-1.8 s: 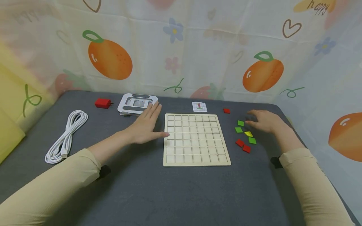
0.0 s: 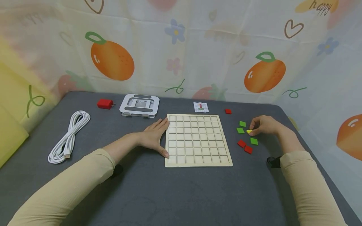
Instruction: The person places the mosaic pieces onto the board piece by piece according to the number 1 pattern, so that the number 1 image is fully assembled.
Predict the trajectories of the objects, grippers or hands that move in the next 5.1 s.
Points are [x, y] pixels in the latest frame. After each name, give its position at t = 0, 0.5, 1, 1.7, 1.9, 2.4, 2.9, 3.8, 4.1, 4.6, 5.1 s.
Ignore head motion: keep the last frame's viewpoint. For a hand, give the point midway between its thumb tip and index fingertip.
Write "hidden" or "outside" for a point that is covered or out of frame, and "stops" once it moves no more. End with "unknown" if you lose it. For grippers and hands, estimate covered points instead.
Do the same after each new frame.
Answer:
yellow mosaic tile: [249, 132] [247, 128] [228, 111] [200, 107] [194, 108] [186, 116] [187, 123] stops
right hand: [245, 133] [241, 128] [222, 112] [196, 105] [190, 107] [183, 115] [184, 121] [184, 123] [184, 122] [194, 114] [215, 106]

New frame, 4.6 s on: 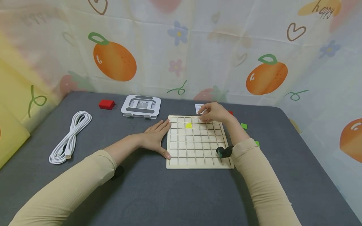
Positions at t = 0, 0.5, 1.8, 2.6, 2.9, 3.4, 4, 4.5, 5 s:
red mosaic tile: [231, 113] hidden [229, 112] [230, 115] [230, 114] [213, 108] [199, 119] [196, 124] [196, 125]
right hand: [196, 116] [216, 108] [224, 111] [224, 116] [225, 113] [208, 107] [195, 115] [192, 121] [191, 123]

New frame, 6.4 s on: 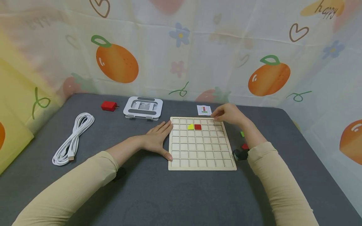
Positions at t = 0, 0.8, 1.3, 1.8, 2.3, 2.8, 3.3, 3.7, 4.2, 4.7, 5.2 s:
red mosaic tile: [245, 147] [245, 147] [245, 147] [245, 147] [245, 147] [245, 146] [243, 144] [242, 144] [242, 143] [243, 144] [239, 137]
right hand: [209, 118] [236, 132] [241, 140] [241, 146] [239, 147] [239, 146] [238, 145] [237, 145] [237, 145] [239, 145] [234, 138]

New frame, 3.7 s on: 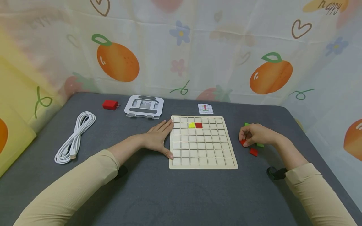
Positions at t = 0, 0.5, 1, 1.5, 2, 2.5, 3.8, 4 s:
red mosaic tile: [243, 143] [244, 142] [245, 143] [240, 135] [235, 134] [228, 131] [200, 130] [200, 131]
right hand: [238, 143] [238, 143] [240, 143] [236, 137] [230, 135] [222, 132] [197, 128] [196, 129]

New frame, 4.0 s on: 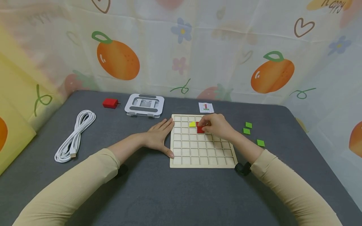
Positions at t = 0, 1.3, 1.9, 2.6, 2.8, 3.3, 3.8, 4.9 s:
right hand: [197, 128] [197, 130] [199, 128] [210, 127] [215, 126] [229, 131] [242, 137] [251, 150]

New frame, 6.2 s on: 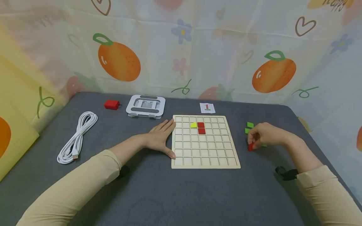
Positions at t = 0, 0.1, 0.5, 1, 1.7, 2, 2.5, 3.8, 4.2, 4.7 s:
red mosaic tile: [251, 146] [249, 144] [240, 135] [228, 130] [212, 131] [208, 132] [203, 135] [203, 138] stops
right hand: [248, 146] [246, 145] [236, 136] [223, 131] [208, 131] [203, 131] [200, 133] [200, 137] stops

